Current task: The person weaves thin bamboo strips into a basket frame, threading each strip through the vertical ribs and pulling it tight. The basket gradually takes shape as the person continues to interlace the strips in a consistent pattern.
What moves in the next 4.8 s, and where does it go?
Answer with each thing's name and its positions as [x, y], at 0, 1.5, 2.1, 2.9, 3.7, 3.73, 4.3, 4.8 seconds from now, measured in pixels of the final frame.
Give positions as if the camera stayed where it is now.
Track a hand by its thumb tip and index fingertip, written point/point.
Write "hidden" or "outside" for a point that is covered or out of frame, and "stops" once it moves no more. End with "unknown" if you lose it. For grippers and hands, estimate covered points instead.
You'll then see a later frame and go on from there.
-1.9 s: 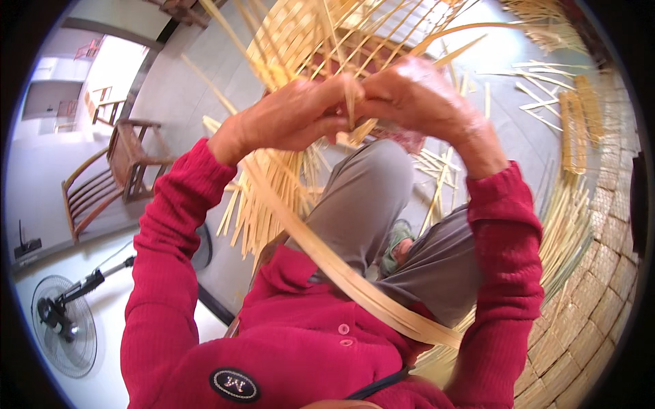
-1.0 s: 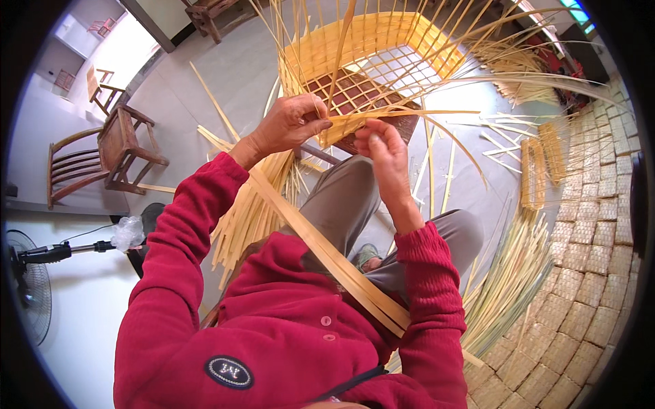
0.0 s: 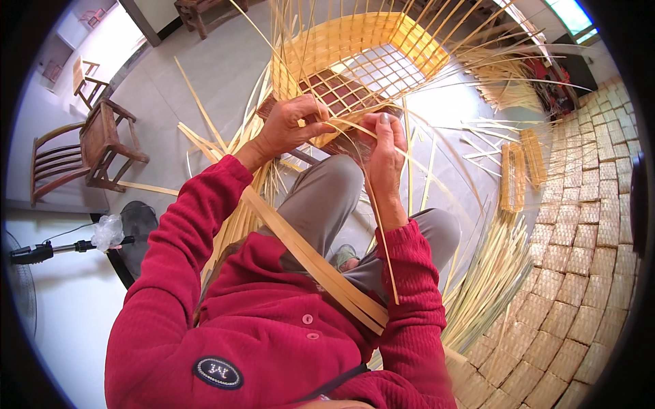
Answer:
partly woven bamboo basket: [355, 74] [361, 65] [355, 72] [357, 60] [356, 57] [355, 58] [355, 59] [327, 87]
long thin bamboo strip: [414, 162] [427, 122] [390, 116] [420, 162] [430, 144] [429, 140] [440, 115] [401, 163]
short bamboo strip: [377, 210] [416, 84] [373, 104] [384, 110] [372, 124] [378, 138] hidden hidden
left hand: [332, 128]/[324, 119] [311, 115]/[301, 110] [288, 105]/[287, 100] [346, 119]/[357, 108] [355, 107]/[357, 99] [355, 107]/[357, 100] [350, 103]/[357, 90] [301, 124]/[309, 103]
right hand: [383, 114]/[370, 118] [377, 105]/[378, 95] [408, 103]/[417, 104] [398, 113]/[408, 113] [379, 93]/[372, 92] [387, 92]/[377, 92] [363, 104]/[363, 92] [364, 130]/[348, 135]

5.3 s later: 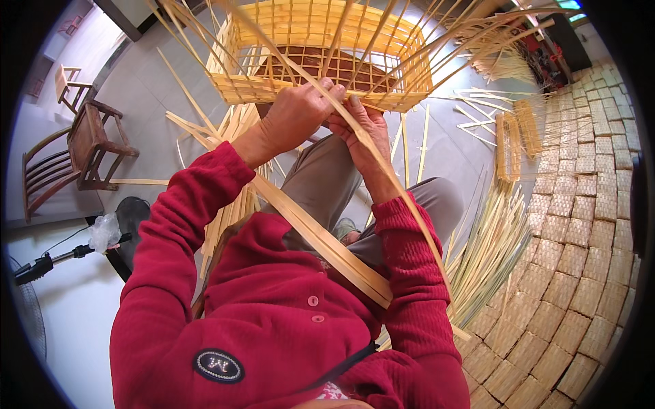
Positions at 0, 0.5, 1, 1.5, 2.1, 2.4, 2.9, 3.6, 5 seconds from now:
partly woven bamboo basket: [319, 57] [318, 43] [320, 41] [320, 38] [317, 35] [319, 37] [319, 39] [328, 53] [339, 54]
long thin bamboo strip: [368, 143] [424, 16] [390, 32] [427, 69] [443, 42] [440, 44] [414, 27] [386, 79] hidden
short bamboo strip: hidden [364, 81] [356, 86] [375, 68] [365, 60] hidden hidden hidden hidden
left hand: [330, 108]/[336, 90] [341, 75]/[343, 65] [344, 79]/[343, 74] [350, 64]/[347, 61] [344, 56]/[341, 56] [343, 56]/[339, 56] [332, 60]/[337, 58] [333, 79]/[348, 62] [335, 98]/[356, 71]
right hand: [354, 98]/[342, 98] [372, 92]/[372, 81] [363, 71]/[359, 72] [398, 73]/[399, 70] [382, 65]/[391, 69] [371, 64]/[391, 75] [376, 66]/[385, 64] [389, 83]/[394, 82] [410, 96]/[415, 78]

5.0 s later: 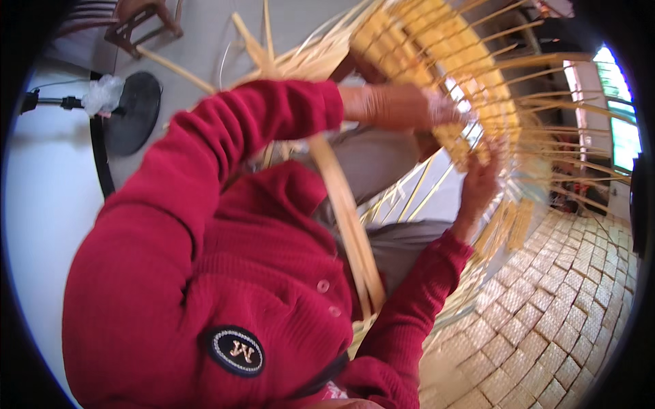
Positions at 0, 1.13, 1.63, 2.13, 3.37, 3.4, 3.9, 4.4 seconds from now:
long thin bamboo strip: hidden [496, 166] [496, 166] [496, 166] [478, 177] [488, 192] [615, 150] [617, 192]
flat wide bamboo strip: hidden [361, 137] [447, 176] [429, 158] [463, 186] [462, 184] [460, 185] [455, 169]
left hand: [432, 116]/[467, 112] [385, 244]/[385, 227] [420, 128]/[416, 111] [405, 101]/[420, 60] [452, 54]/[442, 45] [458, 48]/[445, 42] [526, 66]/[513, 64] [553, 118]/[540, 102]
right hand: [479, 154]/[491, 144] [423, 270]/[411, 252] [476, 295]/[471, 296] [476, 217]/[475, 217] [447, 129]/[449, 129] [446, 128]/[447, 128] [448, 117]/[448, 119] [443, 101]/[442, 101]

